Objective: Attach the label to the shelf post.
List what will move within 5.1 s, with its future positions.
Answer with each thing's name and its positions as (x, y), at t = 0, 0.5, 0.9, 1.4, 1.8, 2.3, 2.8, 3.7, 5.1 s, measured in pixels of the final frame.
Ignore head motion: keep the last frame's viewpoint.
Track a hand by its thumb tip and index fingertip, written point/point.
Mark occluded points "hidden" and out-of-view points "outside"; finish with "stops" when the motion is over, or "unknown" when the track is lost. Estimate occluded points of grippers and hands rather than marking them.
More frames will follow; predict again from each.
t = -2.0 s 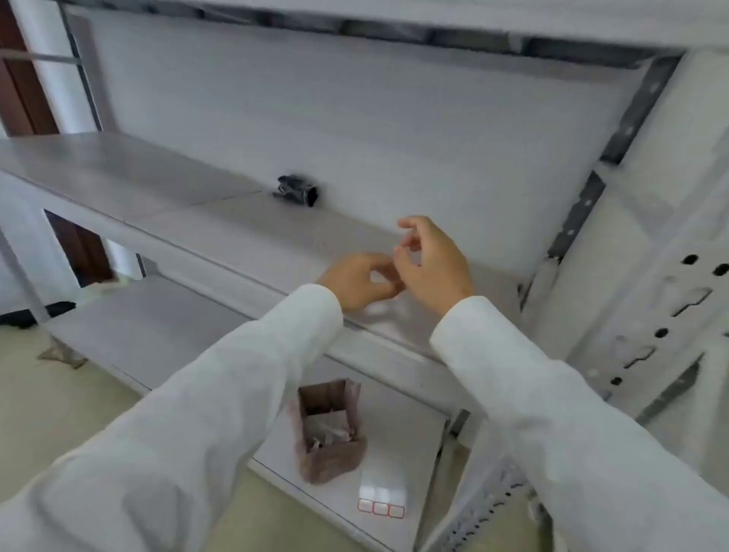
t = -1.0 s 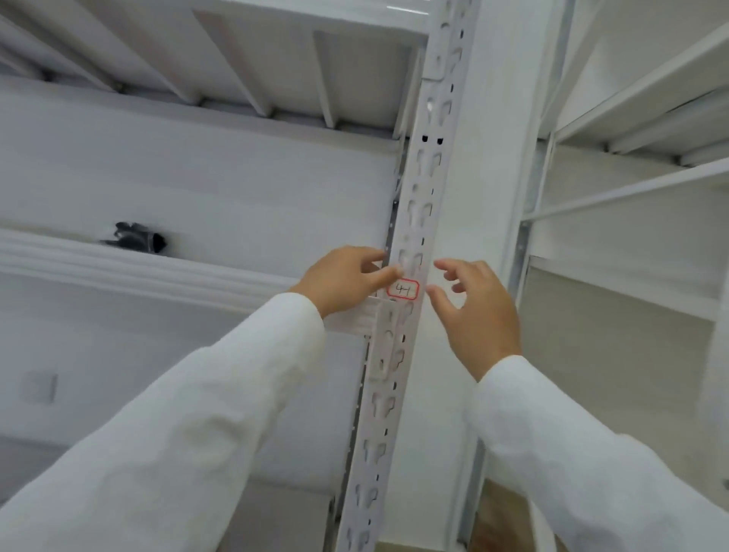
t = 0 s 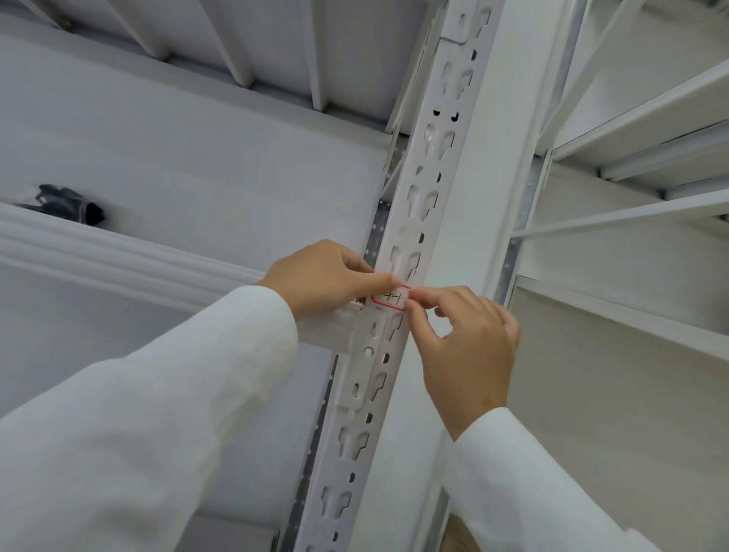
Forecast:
left hand: (406, 274)/(381, 294) (404, 274)/(378, 292) (405, 281)/(366, 300) (405, 281)/(370, 299) (407, 280)/(376, 293) (409, 282)/(365, 301) (406, 283)/(370, 298) stops
right hand: (410, 294)/(403, 296) (411, 291)/(402, 288) (411, 290)/(400, 291) (408, 289)/(406, 286) (406, 295)/(403, 290) (411, 286)/(410, 277) (402, 291)/(400, 298) (407, 293)/(402, 287) (408, 288)/(407, 296)

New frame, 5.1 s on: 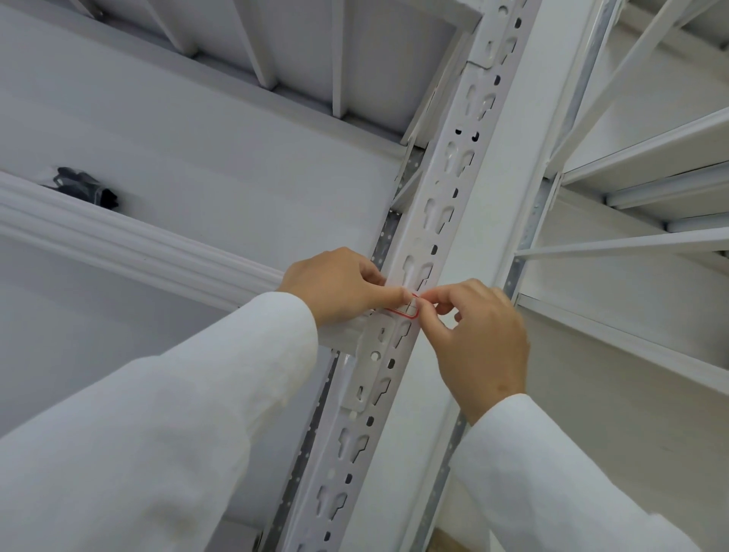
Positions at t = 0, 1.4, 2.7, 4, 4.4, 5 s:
left hand: (415, 289)/(381, 301) (412, 286)/(381, 300) (389, 314)/(395, 296) stops
right hand: (418, 296)/(417, 305) (429, 294)/(428, 301) (398, 287)/(395, 290) (398, 290)/(397, 287) (395, 291)/(397, 296) (401, 293)/(395, 293)

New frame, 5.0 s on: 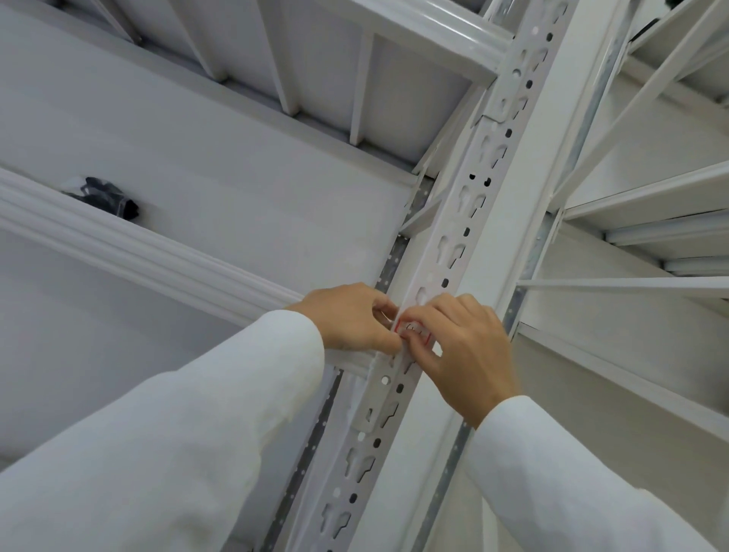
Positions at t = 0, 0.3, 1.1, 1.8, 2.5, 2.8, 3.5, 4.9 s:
right hand: (413, 323)/(407, 322) (408, 315)/(411, 323) (425, 315)/(422, 313) (410, 304)/(413, 313) (419, 318)/(417, 305) (432, 314)/(446, 322) (428, 336)/(433, 337) (421, 335)/(420, 314)

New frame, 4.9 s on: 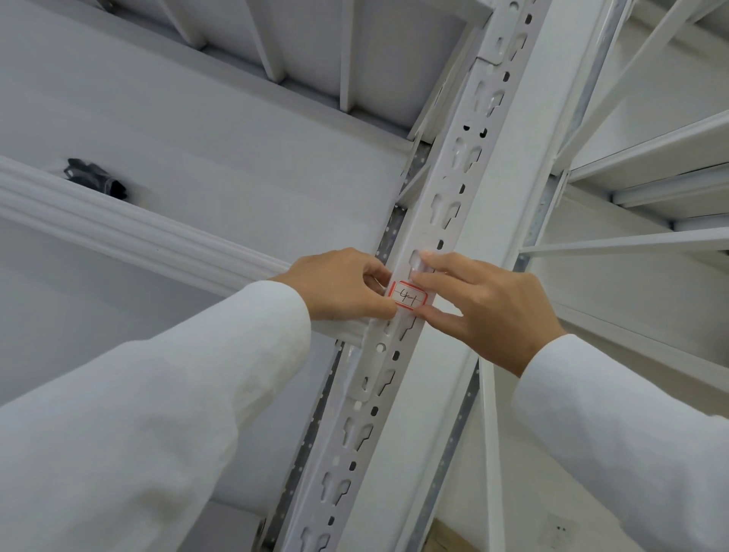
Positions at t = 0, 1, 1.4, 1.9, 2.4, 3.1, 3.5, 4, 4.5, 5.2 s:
left hand: (396, 304)/(399, 284) (397, 305)/(400, 284) (399, 304)/(403, 285) (398, 305)/(401, 287) (398, 304)/(400, 285) (397, 305)/(400, 287) (395, 314)/(401, 288) (391, 321)/(406, 288) stops
right hand: (415, 298)/(415, 278) (416, 286)/(428, 274) (416, 281)/(426, 265) (414, 260)/(434, 264) (422, 270)/(433, 263) (413, 277)/(434, 269) (426, 273)/(431, 274) (390, 290)/(402, 271) (406, 287)/(405, 282) (401, 290)/(405, 293)

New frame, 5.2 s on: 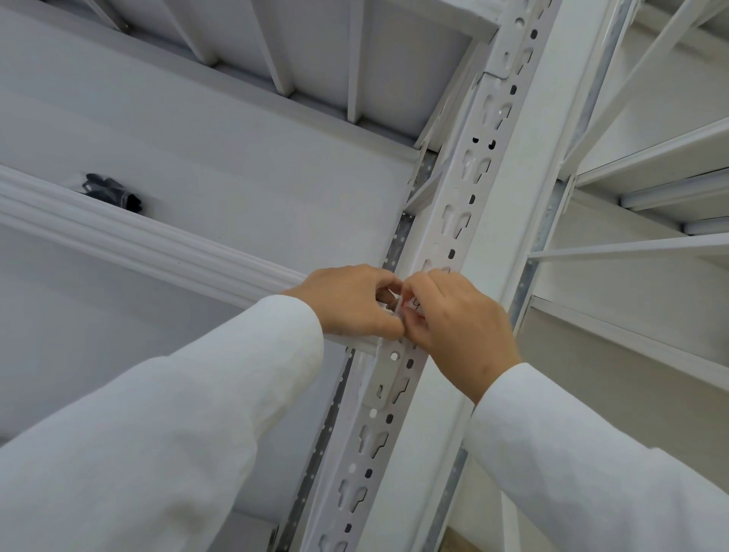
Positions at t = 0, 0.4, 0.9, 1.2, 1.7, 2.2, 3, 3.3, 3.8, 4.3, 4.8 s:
left hand: (404, 329)/(414, 302) (404, 324)/(417, 295) (404, 321)/(414, 294) (402, 322)/(416, 295) (402, 322)/(416, 295) (406, 304)/(414, 292) (394, 295)/(412, 295) stops
right hand: (414, 300)/(417, 303) (404, 308)/(412, 298) (414, 301)/(420, 294) (407, 301)/(415, 304) (408, 305)/(415, 316) (407, 305)/(410, 312) (410, 300)/(413, 317) (409, 300)/(414, 312) (406, 310)/(419, 311) (407, 283)/(410, 295) (405, 299)/(411, 306)

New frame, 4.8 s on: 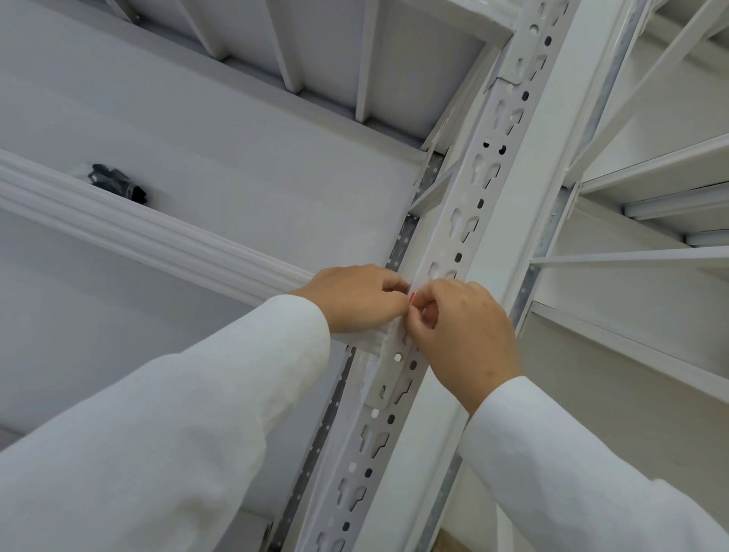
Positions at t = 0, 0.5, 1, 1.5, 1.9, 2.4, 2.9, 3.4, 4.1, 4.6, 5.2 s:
right hand: (411, 301)/(416, 307) (413, 291)/(414, 290) (436, 298)/(433, 302) (453, 309)/(449, 303) (439, 312)/(438, 303) (445, 302)/(445, 307) (440, 309)/(437, 307) (440, 301)/(439, 301) (450, 293)/(444, 304) (445, 298)/(441, 307) (454, 305)/(452, 307)

